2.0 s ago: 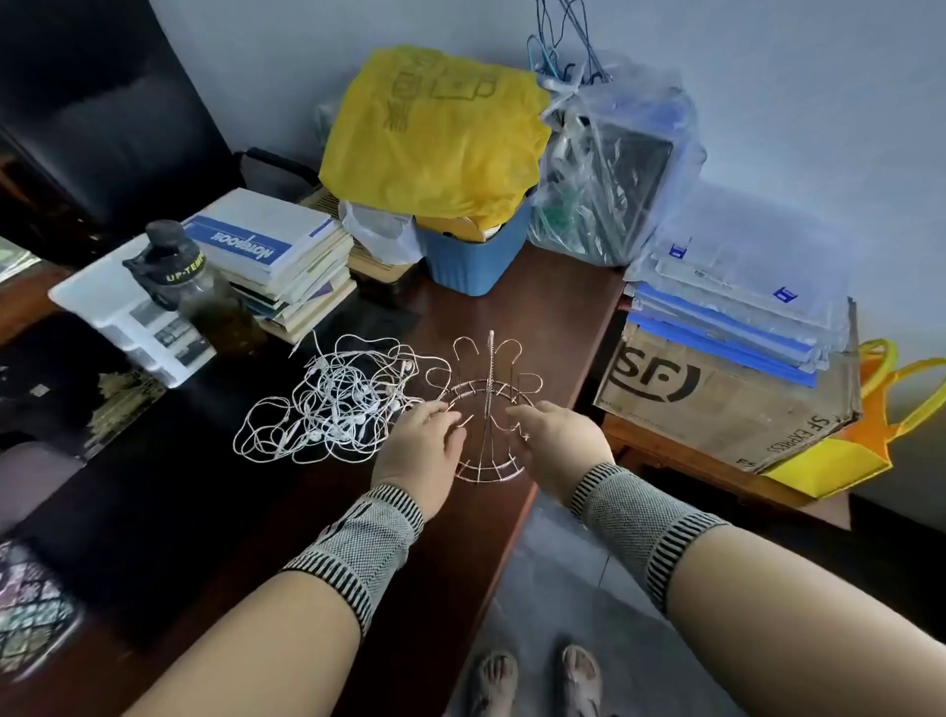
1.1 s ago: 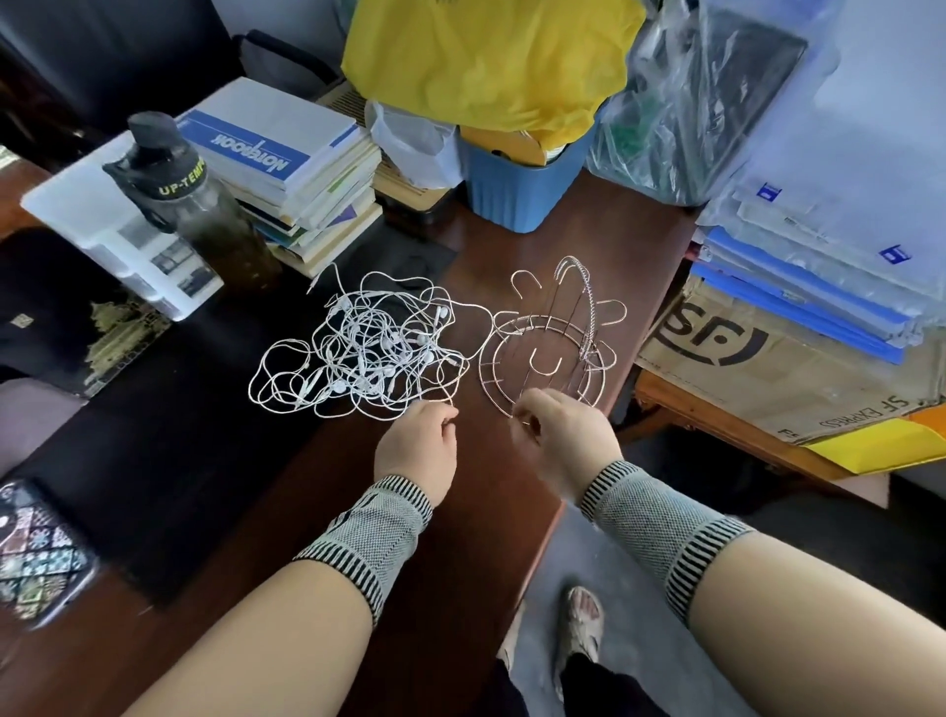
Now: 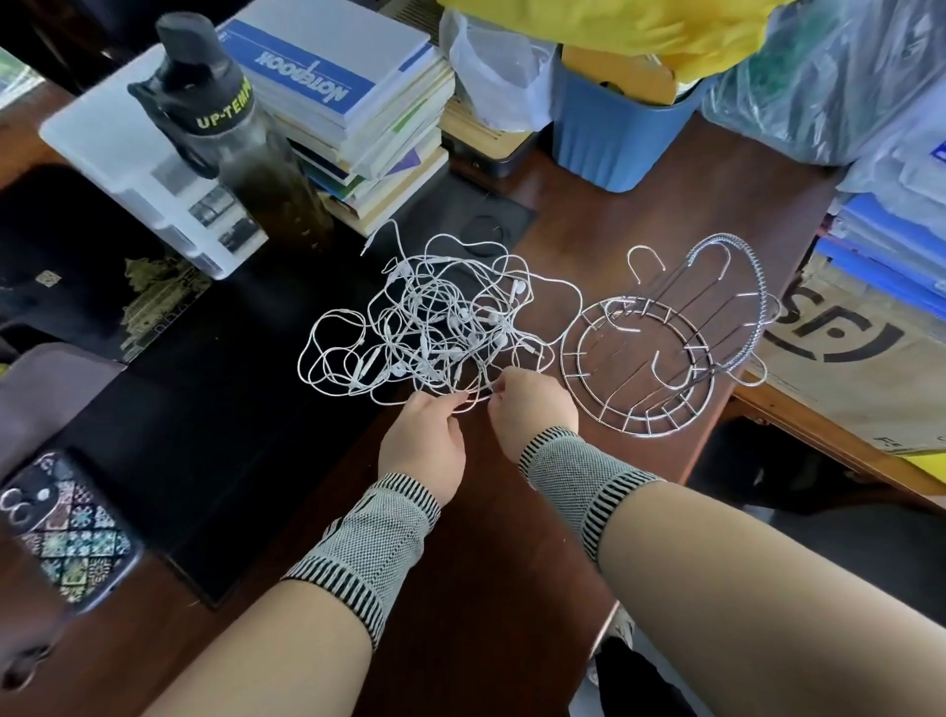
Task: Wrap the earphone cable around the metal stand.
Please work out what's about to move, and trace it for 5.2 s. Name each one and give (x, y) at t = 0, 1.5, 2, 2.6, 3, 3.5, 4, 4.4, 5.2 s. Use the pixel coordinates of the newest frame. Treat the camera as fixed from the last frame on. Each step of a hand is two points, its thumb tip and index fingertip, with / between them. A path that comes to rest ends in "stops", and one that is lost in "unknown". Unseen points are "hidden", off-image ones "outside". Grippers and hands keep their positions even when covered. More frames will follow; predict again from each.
white wired earphones: (480, 393) (551, 490) (568, 488) (562, 516) (557, 521) (571, 531) (624, 513) (625, 520) (640, 532)
left hand: (447, 408)/(461, 381) (584, 532)/(592, 534) (512, 438)/(503, 386) (489, 403)/(492, 380) (530, 424)/(531, 407) (545, 429)/(539, 402) (501, 435)/(502, 420) (545, 418)/(570, 455) (523, 432)/(525, 395)
right hand: (506, 389)/(500, 389) (549, 462)/(547, 482) (563, 493)/(570, 507) (616, 576)/(618, 587) (573, 536)/(549, 487) (548, 489)/(551, 504) (625, 458)/(627, 466) (635, 456)/(641, 477) (677, 460)/(704, 481)

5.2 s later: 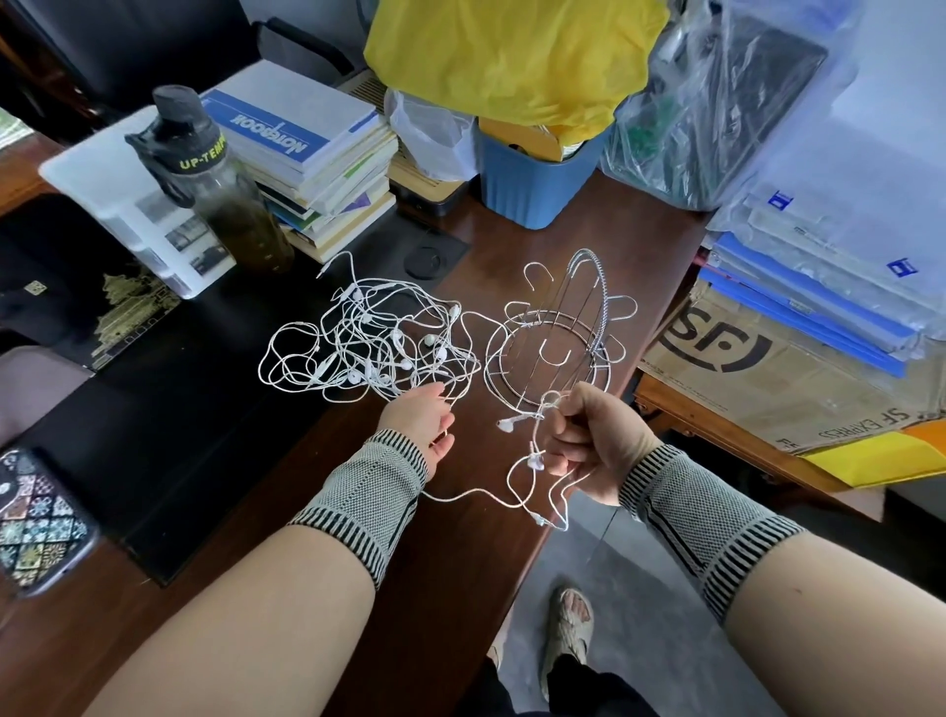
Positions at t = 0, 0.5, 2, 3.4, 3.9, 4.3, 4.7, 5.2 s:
white wired earphones: (526, 473) (533, 464) (586, 447) (570, 450) (560, 444) (558, 435) (561, 439) (516, 440)
left hand: (447, 413)/(450, 384) (554, 390)/(560, 404) (601, 369)/(605, 383) (529, 389)/(545, 413) (490, 377)/(481, 383) (486, 331)/(464, 330) (509, 297)/(503, 299) (545, 328)/(521, 284)
right hand: (556, 418)/(569, 427) (566, 403)/(564, 421) (624, 416)/(636, 461) (663, 424)/(681, 441) (604, 439)/(623, 471) (583, 440)/(605, 475) (561, 450)/(559, 485) (582, 427)/(574, 449)

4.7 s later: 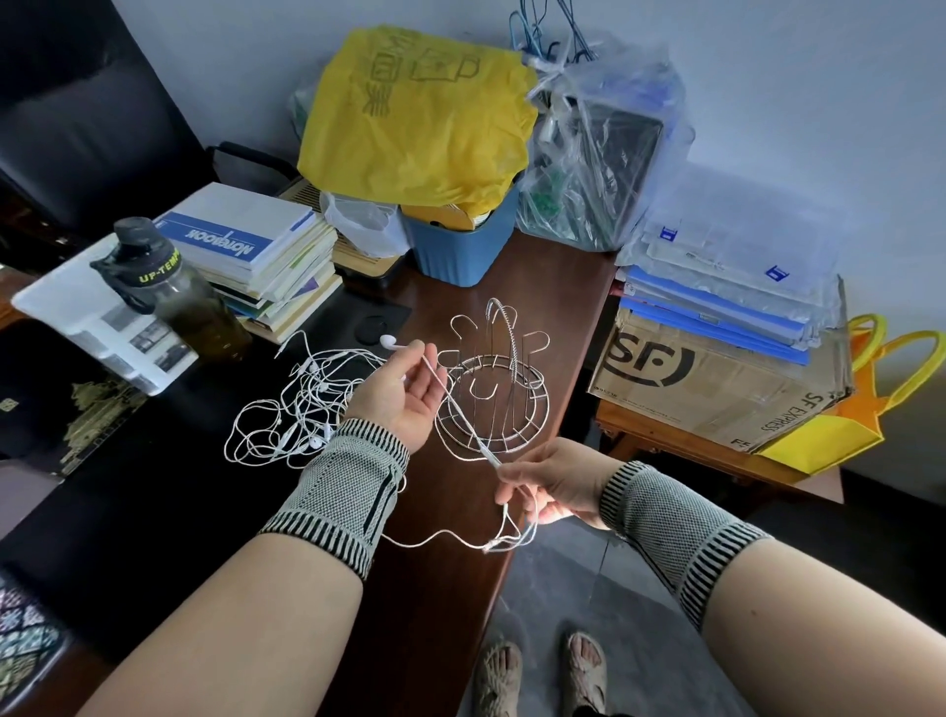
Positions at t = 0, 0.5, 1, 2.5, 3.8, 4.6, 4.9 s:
white wired earphones: (491, 461) (458, 471) (469, 479) (478, 448) (488, 427) (501, 432) (502, 446)
left hand: (429, 347)/(423, 349) (467, 368)/(444, 335) (487, 385)/(490, 364) (473, 407)/(477, 434) (467, 418)/(478, 450) (492, 461)/(483, 487) (498, 496)/(485, 517)
right hand: (493, 472)/(497, 504) (513, 449)/(510, 470) (525, 418)/(518, 418) (477, 393)/(470, 420) (511, 406)/(506, 413) (537, 410)/(536, 435) (492, 407)/(486, 427)

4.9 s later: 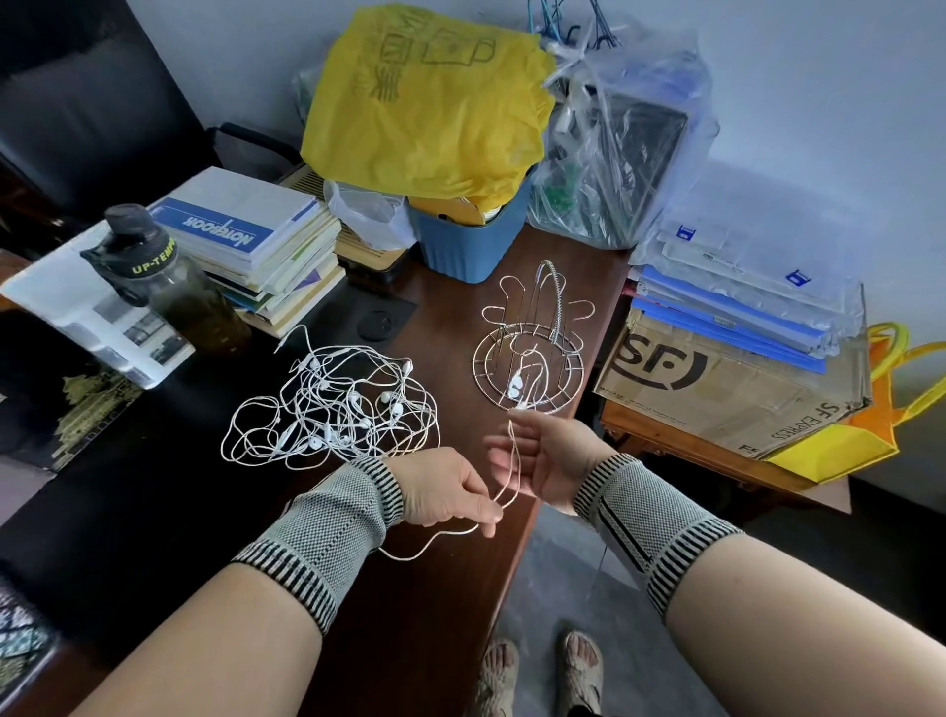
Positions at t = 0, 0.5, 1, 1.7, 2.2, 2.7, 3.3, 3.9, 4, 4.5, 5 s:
white wired earphones: (511, 458) (500, 440) (490, 431) (498, 453) (520, 436) (509, 448) (509, 476) (525, 500) (520, 507) (525, 491) (537, 482)
left hand: (506, 512)/(492, 535) (478, 474)/(468, 502) (472, 451)/(467, 479) (471, 509)/(461, 535) (472, 473)/(467, 480) (473, 429)/(456, 438) (453, 388)/(467, 406) (517, 523)/(500, 539) (507, 523)/(501, 532) (516, 521)/(511, 522) (516, 502)/(505, 506)
right hand: (501, 415)/(494, 436) (539, 356)/(536, 360) (523, 347)/(524, 372) (514, 446)/(523, 400) (465, 468)/(461, 459) (517, 455)/(520, 473) (513, 488)/(516, 494) (510, 522)/(496, 523) (523, 517)/(520, 527) (507, 536)/(501, 484) (514, 523)/(525, 466)

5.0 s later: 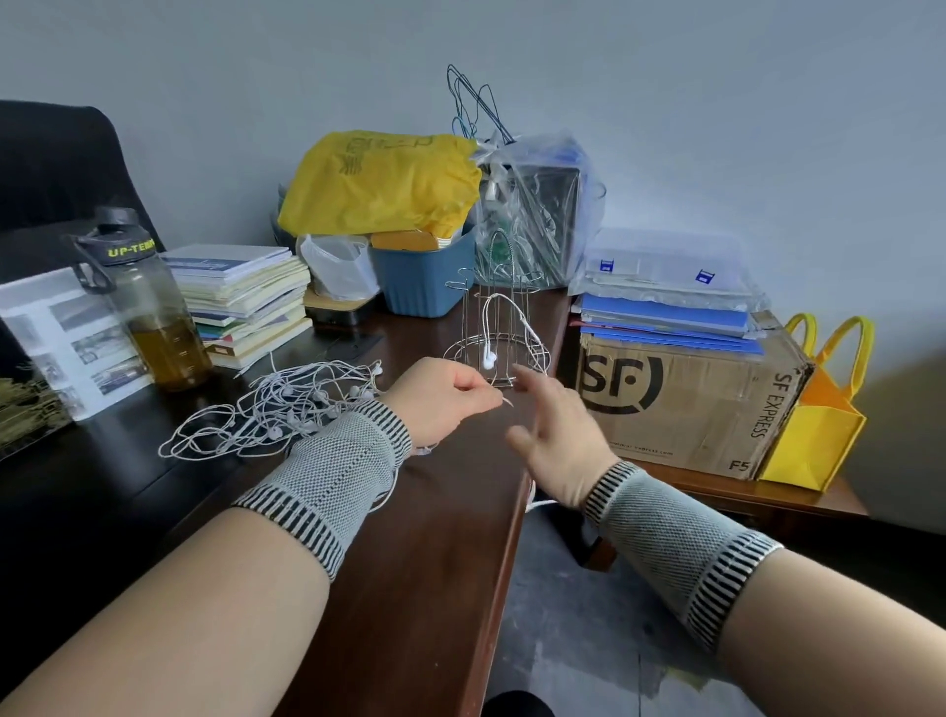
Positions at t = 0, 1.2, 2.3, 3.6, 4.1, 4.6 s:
white wired earphones: (520, 362) (499, 382) (513, 366) (507, 327) (496, 324) (490, 336)
left hand: (503, 392)/(493, 407) (422, 376)/(426, 385) (487, 376)/(486, 384) (501, 306)/(498, 305) (492, 304)/(496, 309) (488, 293)/(498, 309)
right hand: (507, 423)/(507, 372) (512, 400)/(523, 372) (499, 379)/(509, 427) (500, 328)/(508, 321) (495, 316)/(495, 333) (492, 331)/(484, 341)

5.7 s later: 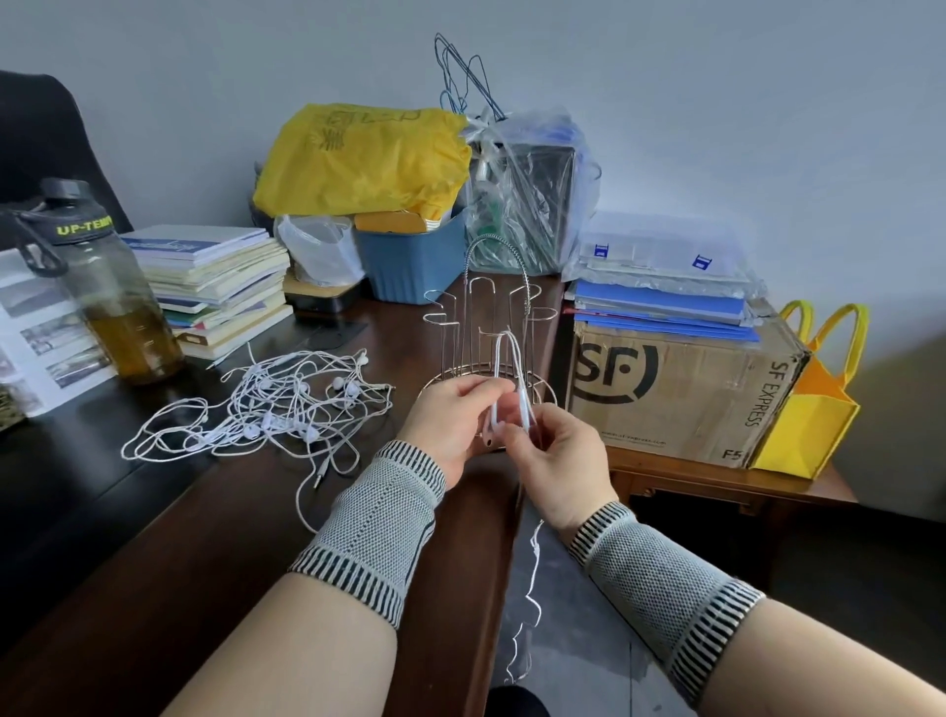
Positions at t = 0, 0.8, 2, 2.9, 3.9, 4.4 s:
white wired earphones: (514, 392) (514, 401) (512, 421) (506, 378) (538, 356) (535, 357)
metal wire stand with hooks: (489, 343) (489, 343) (489, 343) (489, 343) (498, 361) (501, 362)
left hand: (505, 386)/(516, 389) (503, 406)/(517, 401) (529, 393)/(531, 408) (490, 375)/(504, 367) (521, 353)/(522, 359) (508, 348)/(515, 358)
right hand: (502, 422)/(509, 437) (494, 427)/(507, 438) (538, 432)/(539, 472) (524, 380)/(520, 407) (557, 347)/(551, 356) (562, 352)/(559, 357)

